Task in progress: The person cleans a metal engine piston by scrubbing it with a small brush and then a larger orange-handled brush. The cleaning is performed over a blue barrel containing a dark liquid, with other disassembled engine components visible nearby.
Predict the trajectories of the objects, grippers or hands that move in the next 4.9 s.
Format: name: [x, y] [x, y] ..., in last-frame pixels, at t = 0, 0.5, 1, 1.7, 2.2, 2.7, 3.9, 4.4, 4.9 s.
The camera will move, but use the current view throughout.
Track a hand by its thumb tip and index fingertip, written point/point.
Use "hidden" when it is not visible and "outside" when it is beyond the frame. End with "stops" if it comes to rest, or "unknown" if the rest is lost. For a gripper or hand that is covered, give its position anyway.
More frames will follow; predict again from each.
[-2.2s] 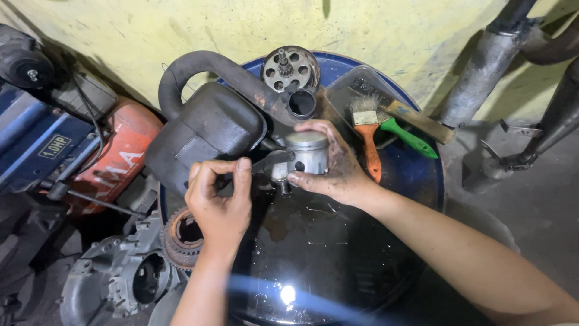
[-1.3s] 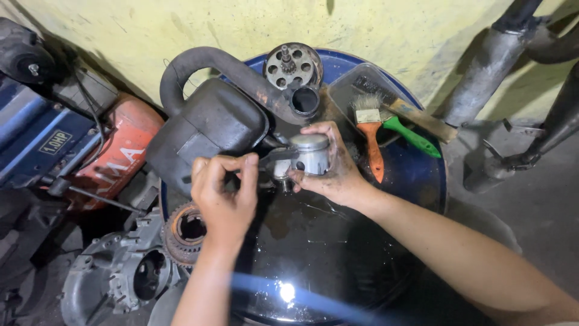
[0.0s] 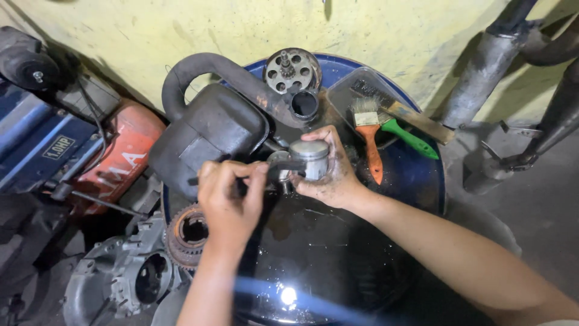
small black brush: [266, 168] [272, 167] [288, 176] [287, 173] [273, 170] [266, 167] [246, 160] stops
left hand: [261, 162]/[257, 175] [268, 161]/[263, 173] [283, 172]/[278, 184] [280, 170]/[276, 184] [266, 167]/[264, 179] [259, 163]/[255, 174] [226, 158]/[224, 168] [237, 159]/[237, 160] [246, 162]/[245, 161]
right hand: [296, 176]/[310, 138] [301, 175]/[314, 136] [296, 177]/[312, 138] [298, 177]/[313, 137] [299, 176]/[312, 137] [298, 178]/[312, 138] [314, 152]/[301, 138] [306, 165]/[303, 134] [308, 158]/[292, 135]

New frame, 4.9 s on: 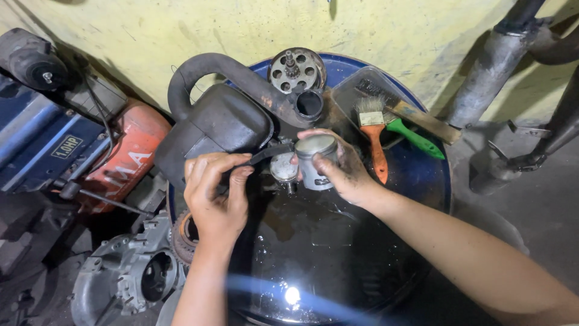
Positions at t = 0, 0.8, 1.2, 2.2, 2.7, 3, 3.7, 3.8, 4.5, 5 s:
silver metal piston: [318, 162] [320, 159] [313, 165] [307, 157] [317, 157] [313, 160] [315, 157] [316, 157] [316, 149] [324, 151]
small black brush: [254, 158] [272, 160] [287, 167] [273, 165] [281, 169] [266, 164] [271, 166] [276, 168] [273, 167] [277, 164]
left hand: [250, 162]/[249, 161] [271, 164]/[273, 162] [281, 170]/[283, 169] [268, 167]/[271, 166] [275, 170]/[277, 167] [257, 161]/[260, 160] [266, 166]/[268, 163] [268, 169]/[272, 167] [266, 166]/[269, 166] [271, 164]/[273, 162]
right hand: [311, 158]/[296, 135] [346, 126]/[307, 124] [337, 137]/[309, 140] [298, 178]/[312, 111] [297, 179]/[314, 128] [296, 190]/[306, 129] [302, 190]/[317, 112] [300, 191]/[314, 112] [301, 174]/[316, 117] [305, 167]/[322, 124]

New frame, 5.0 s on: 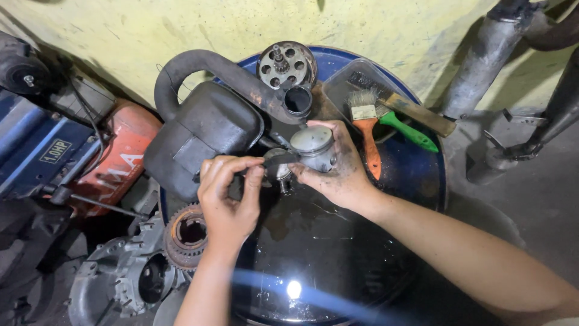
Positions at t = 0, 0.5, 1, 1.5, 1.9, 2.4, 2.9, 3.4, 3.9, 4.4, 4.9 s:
silver metal piston: [315, 149] [312, 150] [311, 151] [315, 151] [306, 160] [303, 155] [313, 147] [310, 152] [310, 151] [311, 151] [316, 161]
small black brush: [265, 164] [271, 163] [282, 162] [252, 158] [253, 160] [266, 166] [258, 164] [273, 170] [258, 155] [294, 131] [319, 114]
left hand: [259, 164]/[261, 162] [267, 166]/[269, 164] [276, 167]/[277, 165] [241, 159]/[243, 158] [244, 161]/[246, 163] [261, 169]/[262, 167] [252, 164]/[253, 165] [267, 172]/[269, 170] [241, 165]/[251, 151] [318, 100]/[320, 83] [333, 77]/[338, 80]
right hand: [296, 166]/[312, 121] [295, 166]/[317, 123] [293, 167]/[315, 125] [297, 155]/[315, 123] [326, 141]/[308, 128] [290, 178]/[301, 122] [290, 168]/[305, 116] [296, 173]/[302, 122] [290, 164]/[305, 124] [292, 172]/[306, 128] [285, 178]/[298, 135]

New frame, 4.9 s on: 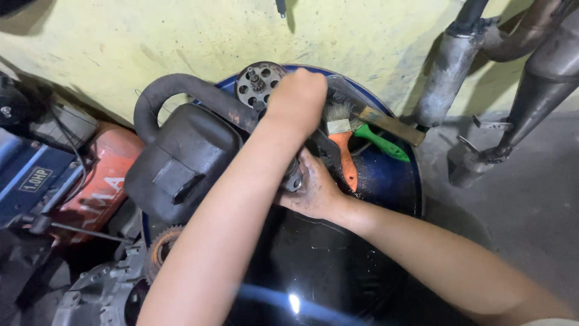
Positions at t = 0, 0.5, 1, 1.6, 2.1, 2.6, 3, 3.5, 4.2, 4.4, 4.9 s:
silver metal piston: [292, 177] [275, 160] [298, 175] [285, 158] [288, 168] [287, 179] [291, 169] stops
small black brush: [290, 131] [309, 117] stops
orange-handled paintbrush: [342, 144] [339, 121] [358, 121] [243, 128] [222, 182] [217, 175] [218, 179] [221, 173] [221, 173] [226, 174] [219, 173]
left hand: [306, 94]/[311, 97] [355, 169]/[360, 165] [368, 143]/[369, 123] [217, 128]/[218, 116] [197, 188]/[157, 184] [182, 182]/[148, 173] [192, 179]/[152, 166] [191, 173]/[153, 167] [191, 175]/[149, 168] [197, 176]/[157, 172] [186, 175]/[148, 171]
right hand: [262, 195]/[273, 153] [275, 191]/[281, 156] [263, 190]/[266, 155] [266, 174]/[280, 148] [273, 190]/[292, 144] [306, 157]/[269, 151] [317, 132]/[283, 136] [287, 143]/[281, 145] [299, 134]/[273, 135] [285, 155]/[280, 143] [295, 151]/[282, 139]

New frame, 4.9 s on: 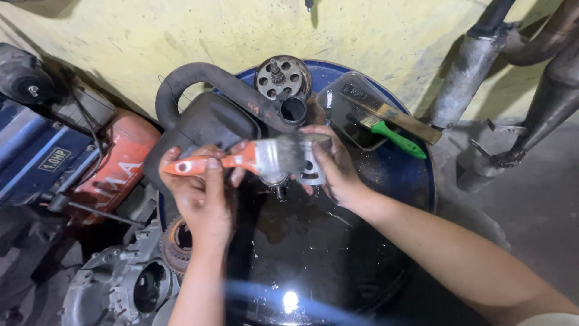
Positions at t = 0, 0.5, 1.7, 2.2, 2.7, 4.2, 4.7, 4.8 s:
orange-handled paintbrush: [243, 159] [252, 160] [249, 160] [242, 159] [257, 163] [232, 158] [239, 159] [239, 158]
left hand: [214, 159]/[177, 153] [224, 160]/[191, 156] [221, 158]/[186, 152] [214, 156]/[180, 150] [232, 159]/[196, 151] [200, 154]/[169, 144] [214, 153]/[180, 142] [210, 154]/[177, 143]
right hand: [319, 142]/[303, 131] [340, 127]/[312, 123] [347, 122]/[300, 132] [341, 116]/[298, 124] [327, 120]/[304, 132] [314, 146]/[300, 130] [321, 131]/[293, 139] [333, 125]/[294, 132]

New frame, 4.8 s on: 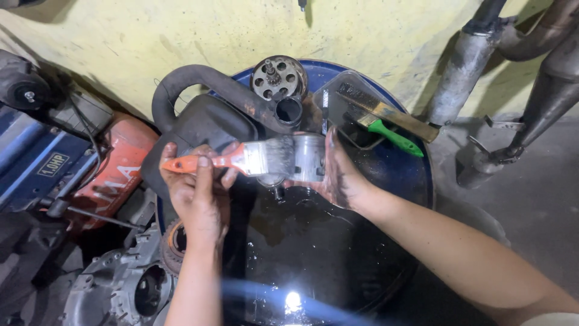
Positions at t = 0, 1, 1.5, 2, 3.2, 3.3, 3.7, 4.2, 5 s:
silver metal piston: [308, 158] [305, 163] [299, 164] [300, 165] [309, 170] [309, 168] [308, 168] [308, 168] [304, 163]
orange-handled paintbrush: [233, 159] [239, 161] [221, 158] [220, 160] [235, 174] [227, 172] [224, 170] [221, 169] [216, 167]
left hand: [203, 156]/[170, 146] [208, 157]/[174, 144] [190, 155]/[151, 157] [180, 152]/[149, 159] [200, 155]/[169, 150] [189, 157]/[160, 154] [185, 157]/[158, 157] [181, 156]/[154, 152] [171, 156]/[148, 154]
right hand: [327, 123]/[289, 132] [311, 137]/[290, 133] [307, 143]/[283, 142] [327, 127]/[290, 130] [323, 135]/[295, 140] [328, 132]/[300, 138] [319, 140]/[306, 140] [301, 179]/[299, 146] [309, 164]/[280, 150]

